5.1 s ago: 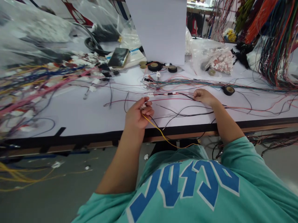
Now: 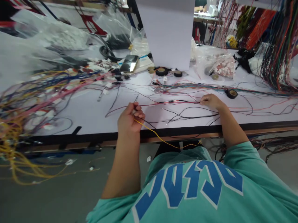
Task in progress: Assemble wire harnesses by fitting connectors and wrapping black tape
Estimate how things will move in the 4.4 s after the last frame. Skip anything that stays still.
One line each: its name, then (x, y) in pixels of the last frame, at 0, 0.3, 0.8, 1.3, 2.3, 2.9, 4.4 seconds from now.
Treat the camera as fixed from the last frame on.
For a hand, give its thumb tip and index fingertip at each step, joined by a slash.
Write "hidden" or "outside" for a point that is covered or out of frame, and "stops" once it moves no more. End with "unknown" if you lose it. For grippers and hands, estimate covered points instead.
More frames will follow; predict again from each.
yellow and black wire harness with white connector: (157, 134) (156, 134) (170, 141) (151, 142) (146, 131) (152, 132) (158, 138)
long red wire: (172, 103) (173, 103) (177, 112) (160, 119) (183, 115) (186, 113) (188, 114)
left hand: (133, 104)/(137, 104) (133, 103)/(138, 104) (163, 111)/(162, 118) (105, 107)/(118, 114) (124, 113)/(133, 106) (130, 114)/(138, 112) (141, 116)/(152, 122)
right hand: (200, 105)/(201, 105) (201, 102)/(204, 104) (202, 100)/(205, 103) (205, 95)/(203, 93) (151, 127)/(154, 132) (150, 124)/(148, 127) (153, 129)/(158, 132)

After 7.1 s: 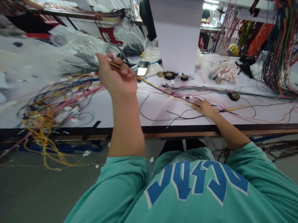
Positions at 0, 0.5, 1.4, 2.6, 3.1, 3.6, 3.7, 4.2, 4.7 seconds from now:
yellow and black wire harness with white connector: (165, 93) (168, 97) (197, 106) (201, 101) (198, 100) (202, 103) (203, 104) (206, 108) (208, 109)
black tape roll: (234, 96) (234, 96) (234, 96) (233, 95) (226, 96) (206, 109) (207, 110) (210, 118) (212, 120)
left hand: (94, 55)/(109, 55) (100, 71)/(107, 71) (202, 110)/(197, 104) (199, 102)/(200, 102) (198, 101)/(198, 100) (200, 111)/(201, 105) (202, 108)/(200, 106) (205, 110)/(202, 112) (207, 112)/(206, 114)
right hand: (190, 107)/(191, 107) (195, 107)/(197, 110) (202, 97)/(194, 97) (228, 93)/(229, 94) (226, 99)/(224, 102) (207, 117)/(205, 117) (207, 118)/(205, 117) (206, 111)/(206, 110) (205, 108)/(210, 112)

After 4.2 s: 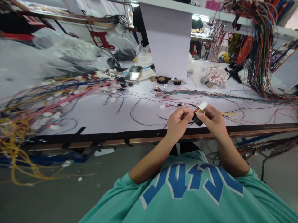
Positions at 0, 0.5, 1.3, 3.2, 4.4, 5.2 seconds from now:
yellow and black wire harness with white connector: (196, 111) (197, 112) (195, 113) (198, 116) hidden (191, 119)
black tape roll: (198, 120) (200, 123) (195, 105) (186, 119) (190, 132) (180, 113)
left hand: (194, 113)/(192, 115) (196, 115)/(196, 117) (196, 115)/(188, 111) (199, 129)/(188, 113) (199, 145)/(193, 125) (191, 118)/(188, 116)

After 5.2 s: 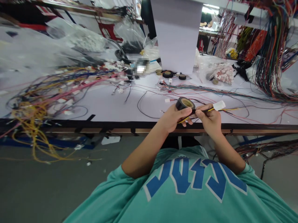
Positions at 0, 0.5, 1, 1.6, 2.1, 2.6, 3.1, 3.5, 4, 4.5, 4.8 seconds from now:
yellow and black wire harness with white connector: (196, 112) (197, 111) (196, 109) (195, 110) (195, 107) (198, 106) (167, 95) (154, 99) (153, 101) (151, 105) (152, 106)
black tape roll: (185, 105) (191, 108) (185, 105) (188, 103) (187, 100) (191, 104) (173, 95) (160, 98) (155, 112) (165, 107) (155, 121)
left hand: (196, 110)/(192, 110) (191, 113)/(190, 113) (194, 108)/(187, 104) (195, 120)/(188, 113) (193, 110)/(187, 107) (197, 128)/(193, 114) (170, 87)/(167, 94) (152, 95)/(153, 98) (146, 97)/(148, 98) (145, 100)/(146, 104) (145, 101)/(147, 103)
right hand: (196, 109)/(198, 112) (199, 106)/(202, 110) (195, 107)/(196, 111) (195, 107)/(200, 111) (193, 107)/(196, 109) (192, 103)/(201, 107) (172, 97)/(172, 92) (159, 97)/(154, 96) (155, 100)/(149, 99) (160, 117)/(157, 110) (157, 107)/(153, 108)

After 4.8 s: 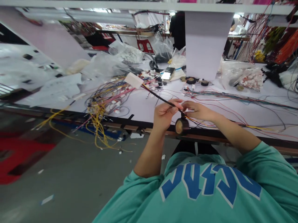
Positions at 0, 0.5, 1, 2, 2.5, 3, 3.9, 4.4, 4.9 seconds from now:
yellow and black wire harness with white connector: (182, 111) (182, 111) (184, 113) (184, 109) (188, 115) (188, 117) (192, 116) (195, 112) (196, 114)
black tape roll: (182, 126) (184, 122) (185, 123) (188, 117) (190, 121) (190, 124) (203, 117) (196, 122) (197, 124)
left hand: (179, 107)/(178, 109) (177, 103)/(174, 105) (182, 106)/(180, 107) (185, 104)/(183, 108) (189, 111)/(188, 114) (191, 117)/(192, 117) (192, 112)/(190, 115) (190, 102)/(191, 102) (199, 112)/(197, 115)
right hand: (185, 113)/(180, 113) (184, 132)/(183, 134) (186, 116)/(184, 117) (207, 118)/(204, 118) (193, 132)/(188, 131) (194, 117)/(189, 116) (202, 120)/(199, 116) (200, 118)/(198, 117) (201, 120)/(199, 121)

